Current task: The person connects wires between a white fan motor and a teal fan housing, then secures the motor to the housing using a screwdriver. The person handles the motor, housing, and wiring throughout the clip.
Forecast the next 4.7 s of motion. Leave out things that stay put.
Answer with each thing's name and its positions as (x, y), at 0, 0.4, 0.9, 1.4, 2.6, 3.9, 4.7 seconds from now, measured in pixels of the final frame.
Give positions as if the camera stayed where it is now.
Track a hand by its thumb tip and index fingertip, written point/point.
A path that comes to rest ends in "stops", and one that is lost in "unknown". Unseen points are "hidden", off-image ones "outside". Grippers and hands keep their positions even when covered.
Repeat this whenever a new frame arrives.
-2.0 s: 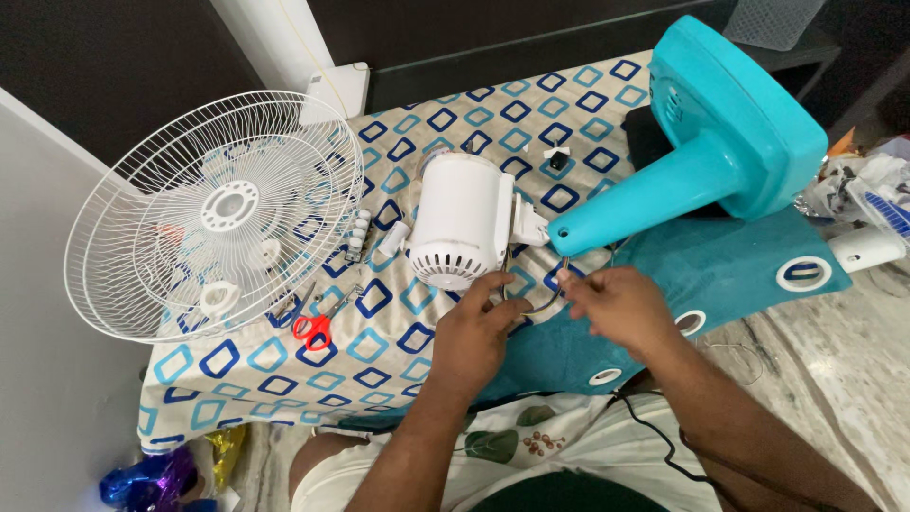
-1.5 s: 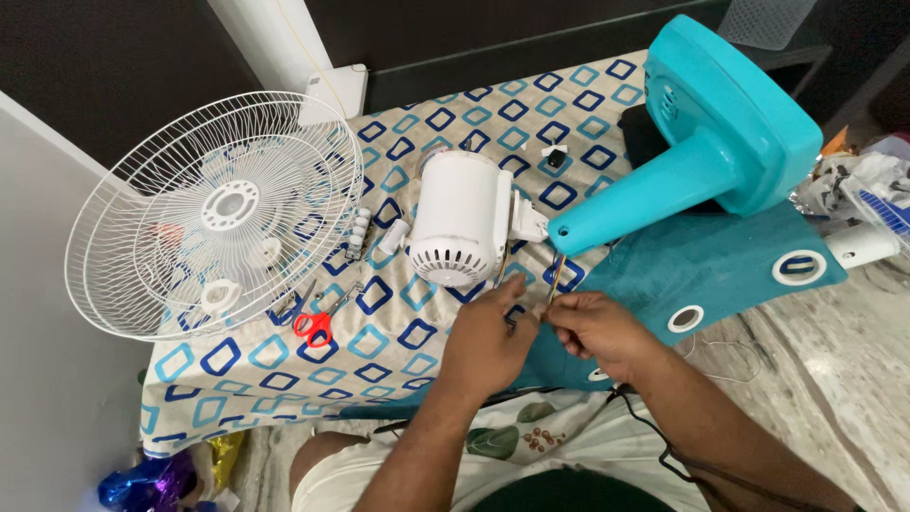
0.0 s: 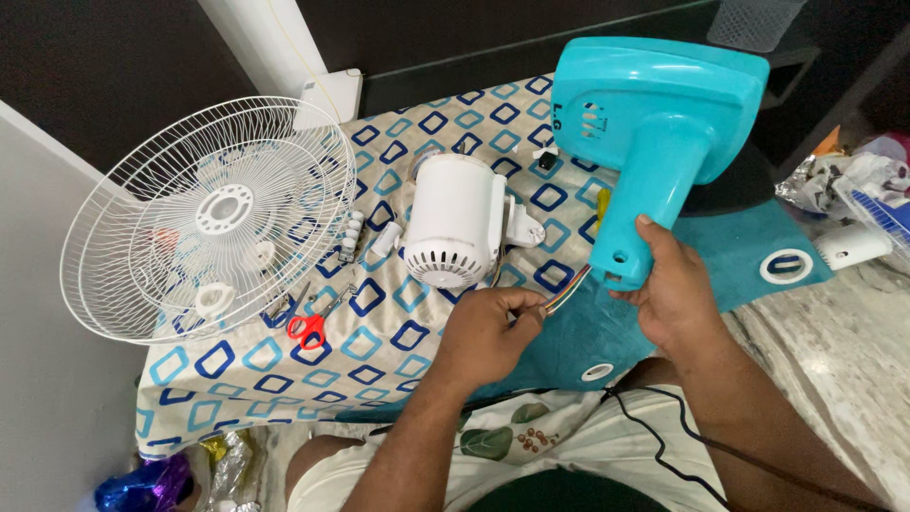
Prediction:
teal fan housing: (663, 148) (680, 147) (681, 150) (673, 156) (699, 165) (625, 104) (629, 121)
bundle of coloured wires: (552, 303) (550, 342) (553, 340) (570, 331) (548, 310) (541, 290) (525, 238)
left hand: (539, 314)/(544, 310) (529, 355)/(533, 351) (549, 372)/(530, 344) (586, 299)/(570, 292) (544, 326)/(562, 302) (538, 241)/(556, 252) (546, 195)/(550, 158)
right hand: (644, 220)/(622, 231) (651, 212)/(626, 222) (619, 230)/(599, 233) (608, 230)/(599, 235) (623, 213)/(609, 223) (608, 107)/(588, 141) (629, 95)/(585, 140)

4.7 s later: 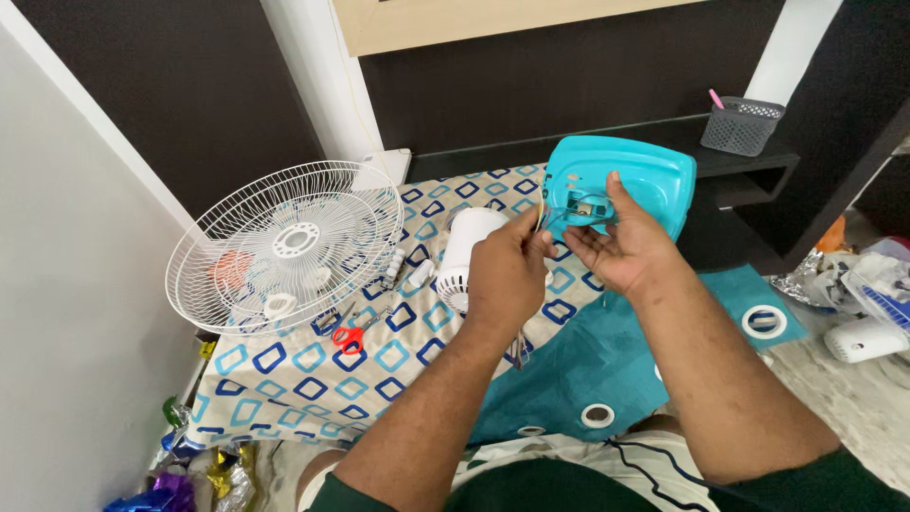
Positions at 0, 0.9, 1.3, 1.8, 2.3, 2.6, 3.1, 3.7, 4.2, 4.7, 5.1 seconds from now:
teal fan housing: (617, 193) (618, 191) (616, 192) (616, 192) (615, 193) (613, 192) (612, 193) (613, 196) (612, 198) (647, 201) (662, 220)
bundle of coloured wires: (532, 263) (570, 227) (579, 228) (588, 226) (590, 233) (595, 230) (592, 235) (588, 241) (572, 238) (556, 274) (535, 311)
left hand: (548, 232)/(551, 208) (545, 242)/(564, 222) (548, 238)/(570, 222) (562, 234)/(570, 222) (563, 233)/(563, 230) (581, 234)/(576, 218) (569, 234)/(566, 229) (589, 248)/(575, 247) (561, 239)/(565, 208) (548, 253)/(576, 184) (588, 284)/(554, 180)
right hand: (615, 175)/(586, 208) (611, 179)/(587, 216) (610, 184)/(582, 211) (607, 187)/(578, 219) (602, 187)/(583, 218) (602, 187)/(582, 213) (599, 192)/(585, 226) (594, 194)/(575, 221) (587, 201)/(569, 218) (580, 212)/(575, 210) (587, 219)/(583, 220)

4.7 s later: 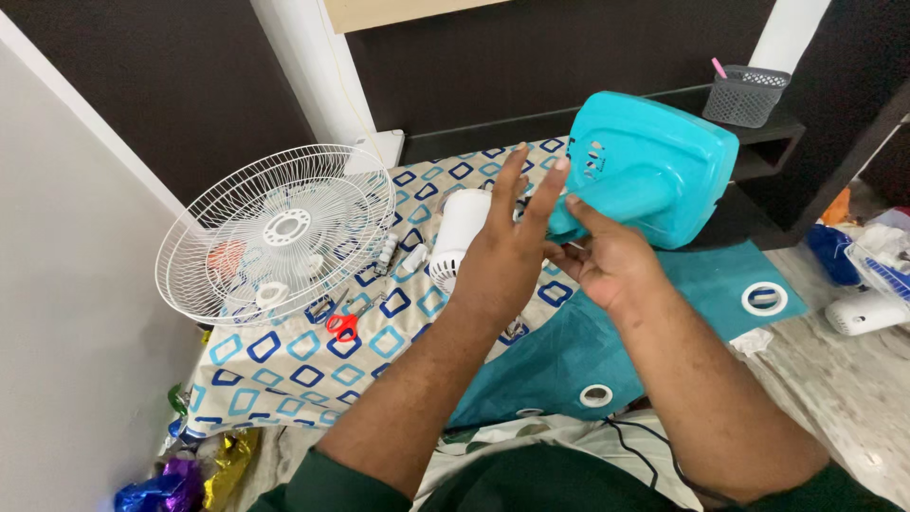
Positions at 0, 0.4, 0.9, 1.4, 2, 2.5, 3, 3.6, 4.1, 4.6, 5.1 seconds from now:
teal fan housing: (643, 182) (658, 202) (697, 205) (731, 211) (729, 224) (767, 259) (767, 261) (751, 256) (737, 251) (733, 252) (726, 249)
bundle of coloured wires: (547, 262) (526, 301) (559, 304) (556, 309) (554, 261) (592, 320) (584, 290) (582, 292) (576, 281) (581, 284) (561, 282)
left hand: (539, 240)/(565, 167) (580, 271)/(542, 164) (528, 277)/(542, 279) (543, 309)/(557, 303) (559, 255)/(546, 254) (598, 346)/(568, 260) (577, 297)/(575, 297) (574, 296)/(571, 307) (584, 289)/(575, 275) (587, 286)/(590, 282) (590, 287)/(572, 271)
right hand: (573, 196)/(569, 194) (580, 202)/(576, 204) (595, 204)/(599, 203) (600, 204)/(622, 204) (599, 228)/(623, 230) (638, 248)/(657, 248) (635, 262)/(664, 265) (634, 261)/(655, 261) (624, 259)/(638, 259) (624, 258)/(641, 256) (618, 258)/(633, 257)

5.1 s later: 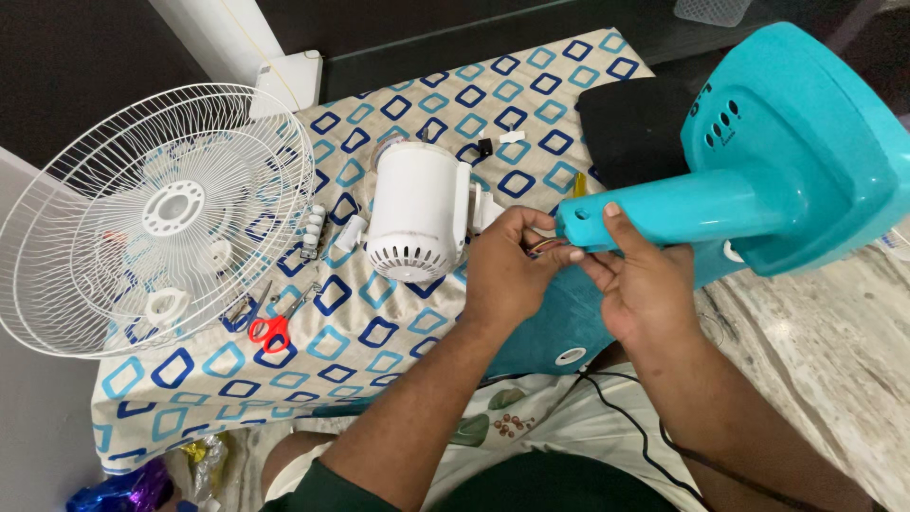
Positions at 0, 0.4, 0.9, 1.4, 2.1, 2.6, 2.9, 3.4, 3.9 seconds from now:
teal fan housing: (754, 193) (756, 192) (745, 188) (743, 187) (741, 189) (754, 185) (766, 184) (787, 178) (774, 175)
bundle of coloured wires: (543, 247) (565, 252) (544, 255) (539, 264) (549, 251) (556, 278) stops
yellow screwdriver: (580, 188) (580, 188) (580, 188) (580, 188) (580, 188) (580, 188) (580, 188) (580, 173) (580, 151)
left hand: (579, 251)/(556, 229) (562, 258)/(574, 236) (562, 259)/(540, 254) (565, 288)/(535, 237) (552, 249)/(545, 254) (554, 253)/(555, 226) (548, 199)/(564, 180) (549, 210)/(558, 206) (552, 180)/(554, 163)
right hand: (614, 211)/(628, 204) (617, 209)/(627, 203) (600, 219)/(616, 211) (604, 216)/(624, 207) (604, 218)/(619, 210) (615, 214)/(631, 210) (611, 221)/(638, 214) (623, 222)/(642, 217) (631, 205)/(647, 202)

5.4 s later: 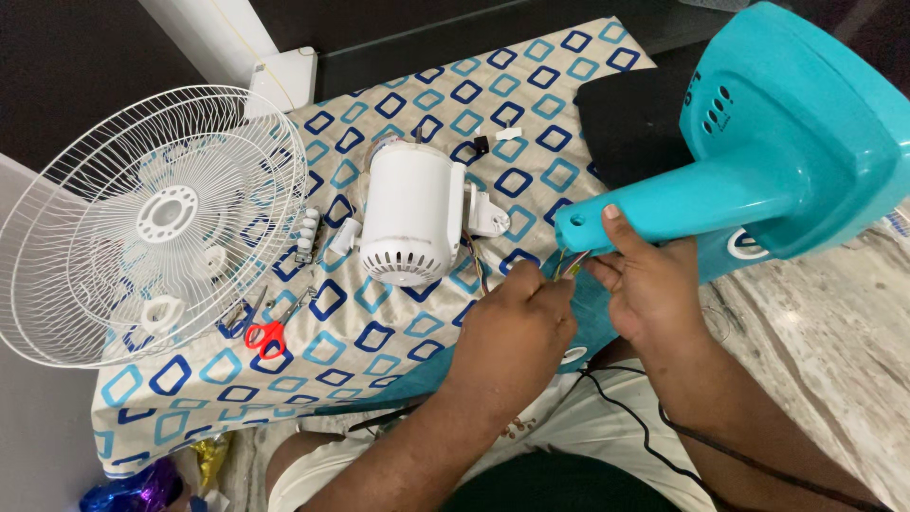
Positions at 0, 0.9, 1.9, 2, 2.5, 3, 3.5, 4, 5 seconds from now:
teal fan housing: (754, 176) (740, 175) (747, 173) (747, 173) (735, 176) (755, 169) (747, 172) (747, 171) (758, 180)
yellow screwdriver: (572, 270) hidden (571, 259) (573, 258) (451, 239) (334, 221) (356, 263) (352, 279) (352, 279)
left hand: (566, 311)/(568, 288) (572, 291)/(579, 273) (562, 291)/(565, 273) (563, 293)/(568, 274) (566, 288)/(575, 267) (341, 223)/(329, 207) (358, 271)/(345, 256) (573, 293)/(530, 245) (558, 286)/(554, 269)

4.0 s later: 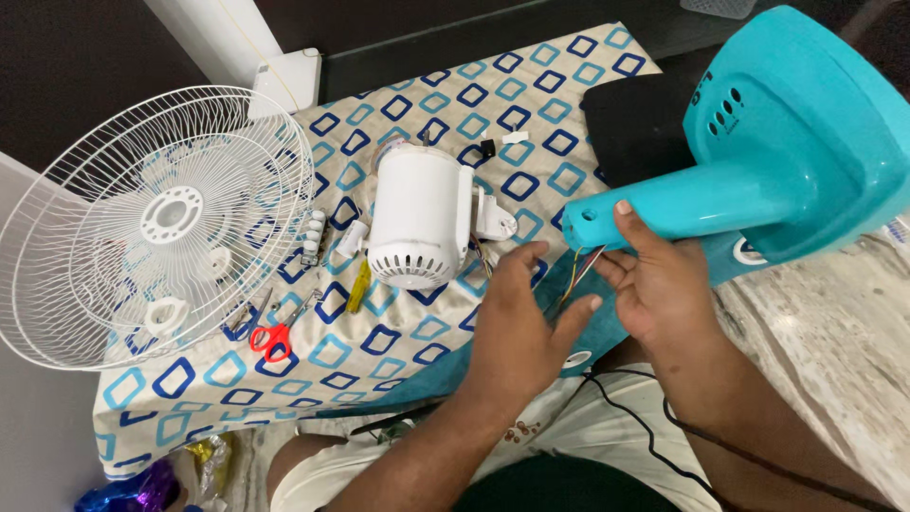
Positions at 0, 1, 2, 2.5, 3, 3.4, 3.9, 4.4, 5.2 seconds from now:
teal fan housing: (759, 182) (770, 191) (780, 197) (788, 202) (793, 203) (791, 200) (781, 203) (780, 201) (773, 203)
bundle of coloured wires: (566, 292) (563, 277) (564, 261) (579, 258) (588, 256) (596, 254) (594, 258) (590, 265) (584, 262)
left hand: (585, 302)/(542, 253) (568, 294)/(564, 277) (566, 295)/(570, 247) (564, 258)/(559, 269) (575, 242)/(563, 250) (595, 257)/(585, 234) (585, 253)/(576, 252) (602, 284)/(596, 252) (582, 276)/(559, 253)
right hand: (624, 210)/(634, 204) (626, 214)/(634, 209) (630, 216)/(637, 212) (637, 217)/(639, 216) (644, 218)/(648, 215) (643, 214)/(646, 213) (634, 219)/(635, 219) (633, 217)/(643, 214) (621, 214)/(626, 211)

